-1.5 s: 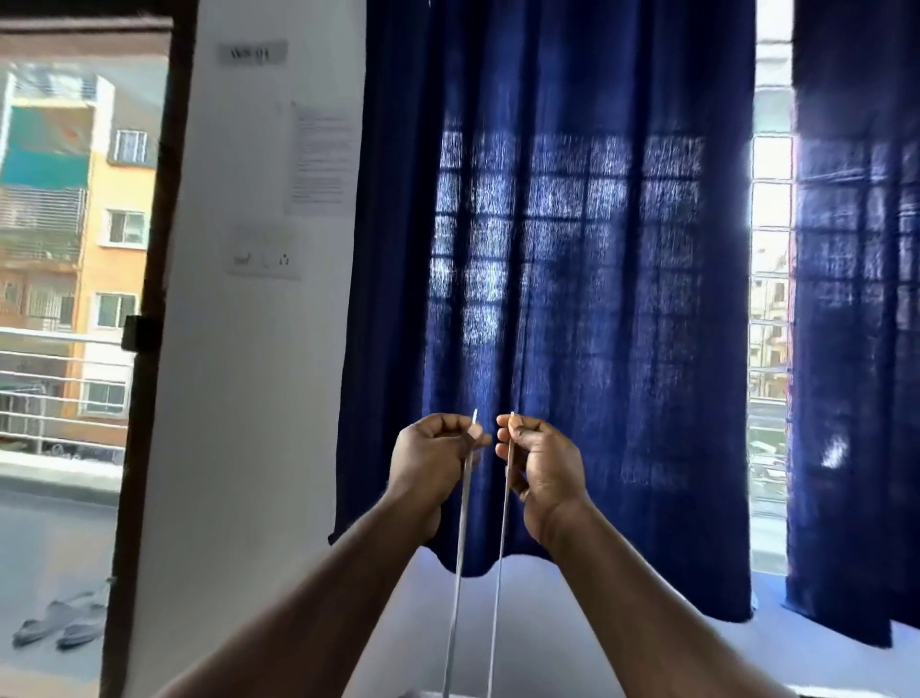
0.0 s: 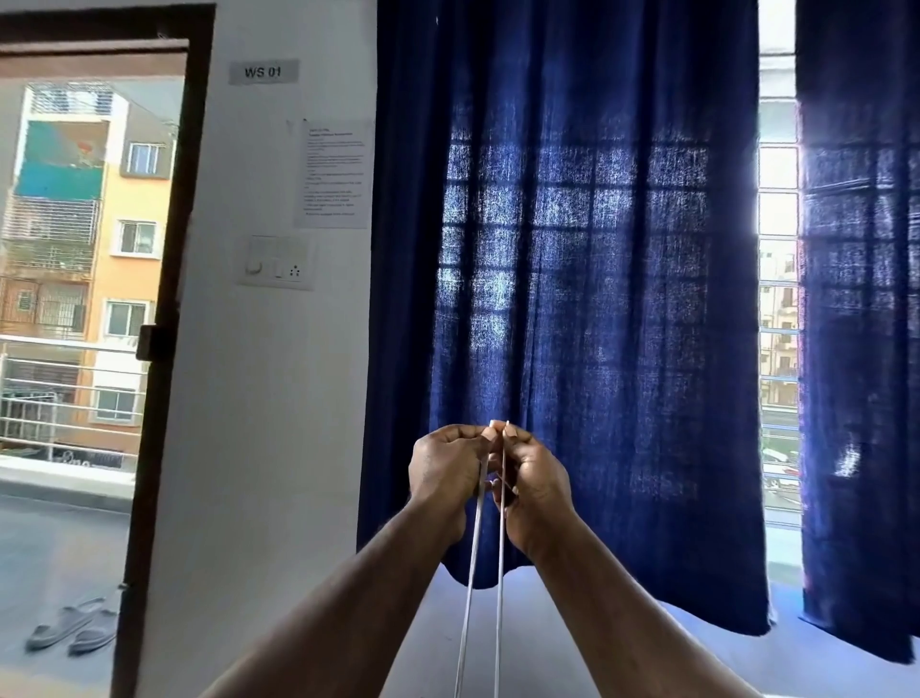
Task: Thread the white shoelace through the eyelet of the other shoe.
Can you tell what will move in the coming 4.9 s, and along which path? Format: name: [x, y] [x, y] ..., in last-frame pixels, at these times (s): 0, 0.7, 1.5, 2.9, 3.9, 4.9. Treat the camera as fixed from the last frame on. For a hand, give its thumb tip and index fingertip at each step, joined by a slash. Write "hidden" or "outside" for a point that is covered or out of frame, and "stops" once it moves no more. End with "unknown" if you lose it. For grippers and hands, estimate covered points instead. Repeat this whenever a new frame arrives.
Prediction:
white shoelace: [480, 511] [482, 545] outside outside outside outside
left hand: [496, 434]/[497, 439] [487, 445]/[497, 450] outside outside outside outside
right hand: [505, 440]/[487, 430] [480, 499]/[458, 519] [501, 644]/[499, 642] outside outside outside

